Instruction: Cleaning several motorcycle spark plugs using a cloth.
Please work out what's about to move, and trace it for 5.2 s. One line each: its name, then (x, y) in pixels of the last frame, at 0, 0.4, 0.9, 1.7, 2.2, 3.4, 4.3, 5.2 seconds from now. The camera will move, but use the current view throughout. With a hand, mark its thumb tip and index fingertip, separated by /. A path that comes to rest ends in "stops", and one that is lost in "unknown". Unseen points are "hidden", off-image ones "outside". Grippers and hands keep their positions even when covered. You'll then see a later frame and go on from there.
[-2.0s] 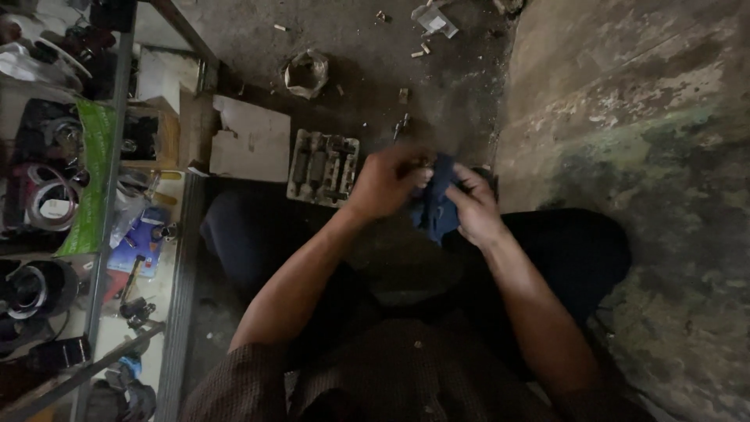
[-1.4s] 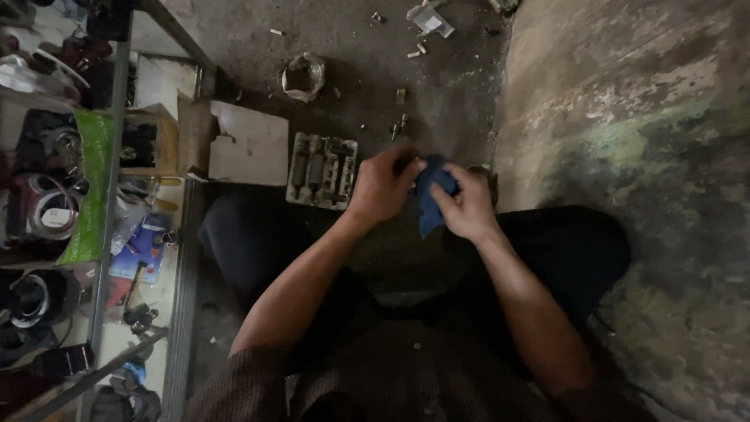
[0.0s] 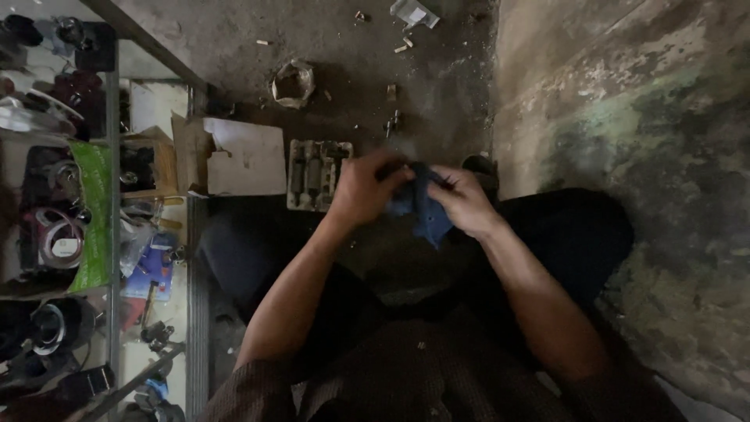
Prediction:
blue cloth: (424, 206) (425, 195) (424, 186) (421, 169) (425, 167) (437, 180) (435, 177) (421, 182)
metal spark plug: (408, 171) hidden hidden (393, 195) hidden (412, 164) (406, 162) (410, 150)
left hand: (407, 169)/(403, 156) (405, 166)/(398, 163) (399, 164)/(403, 179) (396, 176)/(401, 193) (395, 167)/(403, 185) (398, 167)/(387, 176) (404, 169)/(396, 168) (405, 173)/(405, 161)
right hand: (426, 184)/(415, 173) (421, 188)/(424, 174) (425, 188)/(435, 168) (430, 190)/(429, 177) (438, 181)/(438, 151) (446, 171)/(437, 159) (439, 168)/(448, 154) (429, 173)/(427, 150)

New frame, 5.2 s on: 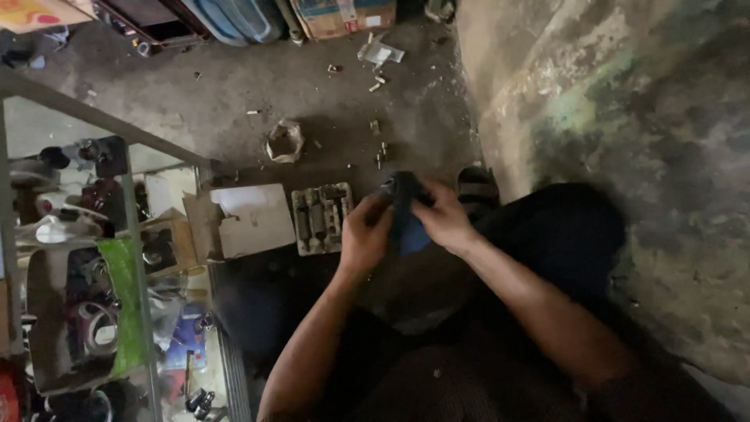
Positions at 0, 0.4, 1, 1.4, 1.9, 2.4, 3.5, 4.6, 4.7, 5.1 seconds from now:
blue cloth: (405, 213) (400, 199) (398, 208) (407, 221) (460, 179) (433, 193) (434, 218) (565, 245) (555, 242) (543, 203)
left hand: (387, 210)/(385, 199) (380, 206)/(381, 198) (374, 200)/(370, 194) (388, 214)/(380, 199) (327, 216)/(315, 218) (330, 243)/(321, 252) (330, 236)/(326, 232) (372, 184)/(369, 184) (374, 185)/(371, 186) (384, 168)/(377, 172)
right hand: (410, 204)/(403, 183) (402, 212)/(405, 191) (401, 214)/(404, 192) (413, 207)/(406, 194) (483, 165)/(471, 151) (452, 194)/(441, 190) (467, 210)/(455, 210) (625, 289)/(614, 291) (619, 282)/(606, 282) (572, 244)/(560, 236)

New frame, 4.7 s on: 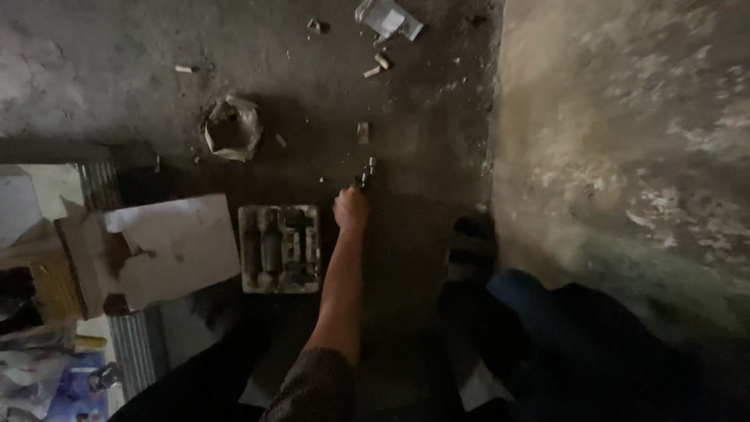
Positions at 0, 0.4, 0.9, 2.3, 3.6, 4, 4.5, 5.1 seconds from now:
blue cloth: (568, 334) (575, 297) (478, 267) (393, 284) (467, 304) (440, 313) (458, 352) (469, 326)
slim metal spark plug: (362, 181) (373, 186) (436, 264) hidden (386, 267) (406, 288) (435, 318) (478, 362)
left hand: (361, 189)/(356, 188) (384, 187)/(371, 185) (412, 283)/(428, 260) (365, 254)/(355, 241) (370, 282)/(387, 273) (416, 325)/(427, 331) (420, 310)/(424, 316) (449, 365)/(444, 343)
right hand: (633, 416)/(618, 409) (598, 362)/(586, 347) (509, 282)/(501, 250) (408, 307)/(403, 285) (477, 318)/(484, 287) (442, 326)/(458, 297) (459, 350)/(463, 330) (509, 295)/(468, 287)

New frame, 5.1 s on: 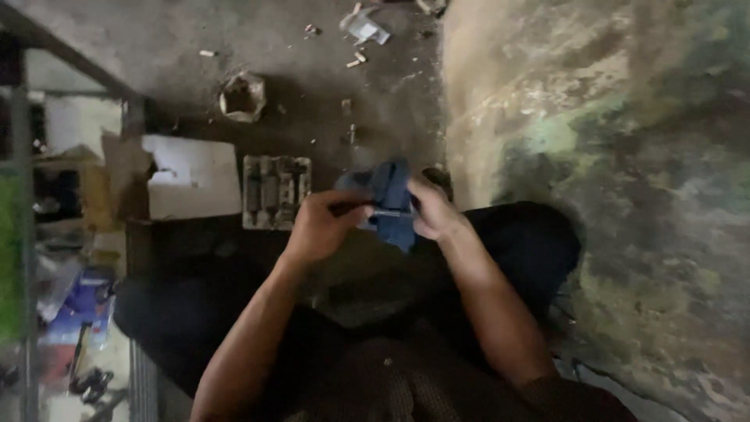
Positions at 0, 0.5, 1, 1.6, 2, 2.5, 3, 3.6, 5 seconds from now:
blue cloth: (387, 202) (385, 202) (362, 204) (363, 206) (379, 190) (357, 185) (339, 214) (336, 220) (358, 207)
slim metal spark plug: (388, 212) (329, 200) (350, 210) (313, 163) (324, 168) (336, 174) (311, 182) hidden hidden
left hand: (366, 210)/(365, 202) (327, 193)/(323, 181) (337, 195)/(333, 184) (302, 165)/(298, 153) (349, 182)/(344, 189) (319, 177)/(317, 165) (303, 171)/(296, 167) (320, 182)/(305, 174) (345, 202)/(331, 183)
right hand: (410, 172)/(384, 173) (394, 201)/(385, 185) (375, 198)/(369, 186) (371, 205)/(367, 195) (383, 185)/(384, 176) (396, 176)/(375, 167) (360, 210)/(354, 205) (353, 218)/(348, 208) (380, 199)/(363, 190)

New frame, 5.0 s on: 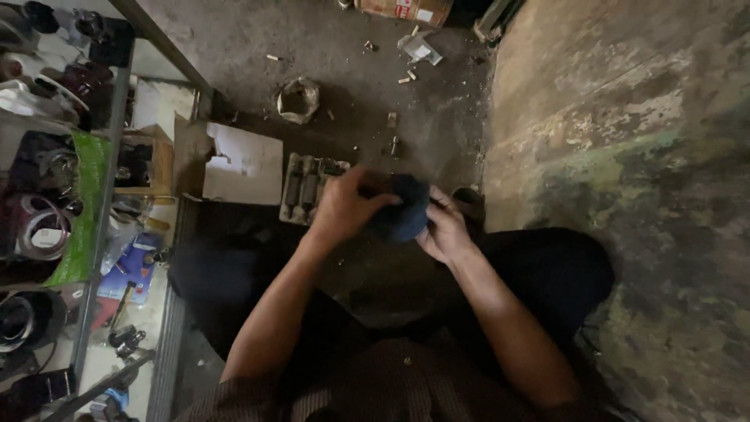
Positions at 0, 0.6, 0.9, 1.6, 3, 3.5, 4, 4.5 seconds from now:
blue cloth: (403, 207) (401, 222) (406, 198) (427, 193) (423, 195) (412, 192) (418, 197) (421, 190)
left hand: (394, 199)/(383, 180) (400, 196)/(391, 182) (397, 181)/(386, 179) (413, 194)/(408, 205) (394, 180)/(389, 207) (392, 170)/(397, 193) (400, 180)/(398, 185) (402, 180)/(397, 187)
right hand: (426, 203)/(411, 191) (414, 199)/(403, 194) (408, 203)/(414, 187) (432, 187)/(436, 173) (435, 165)/(419, 171) (425, 176)/(431, 163) (424, 180)/(433, 168) (425, 175)/(433, 169)

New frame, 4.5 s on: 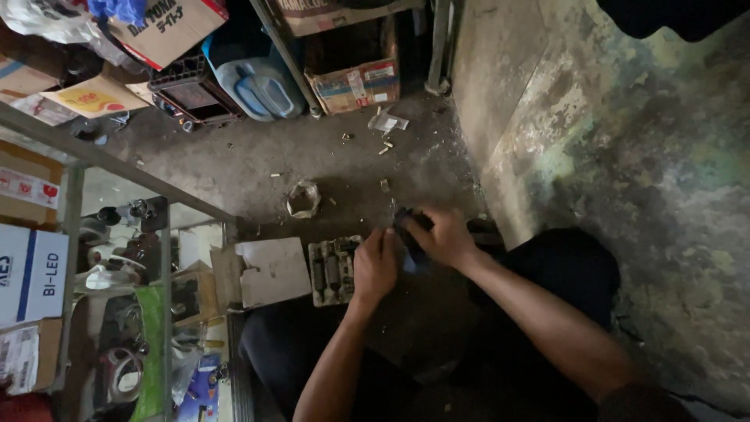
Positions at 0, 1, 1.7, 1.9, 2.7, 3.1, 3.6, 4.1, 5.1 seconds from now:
blue cloth: (410, 233) (414, 225) (420, 238) (417, 218) (421, 217) (423, 213) (414, 247) (405, 235) (395, 230)
slim metal spark plug: hidden (389, 227) (391, 223) (390, 224) (392, 223) (397, 225) (405, 230) (377, 213) (397, 227)
left hand: (390, 231)/(390, 238) (387, 233)/(384, 232) (383, 235)/(380, 230) (383, 237)/(380, 228) (387, 237)/(383, 234) (390, 240)/(387, 231) (388, 226)/(392, 245) (363, 221)/(377, 227) (395, 231)/(402, 249)
right hand: (407, 220)/(414, 214) (417, 208)/(423, 199) (411, 219)/(418, 211) (419, 202)/(428, 197) (417, 203)/(425, 198) (416, 200)/(429, 197) (415, 211)/(401, 220) (411, 216)/(403, 209) (406, 219)/(398, 203)

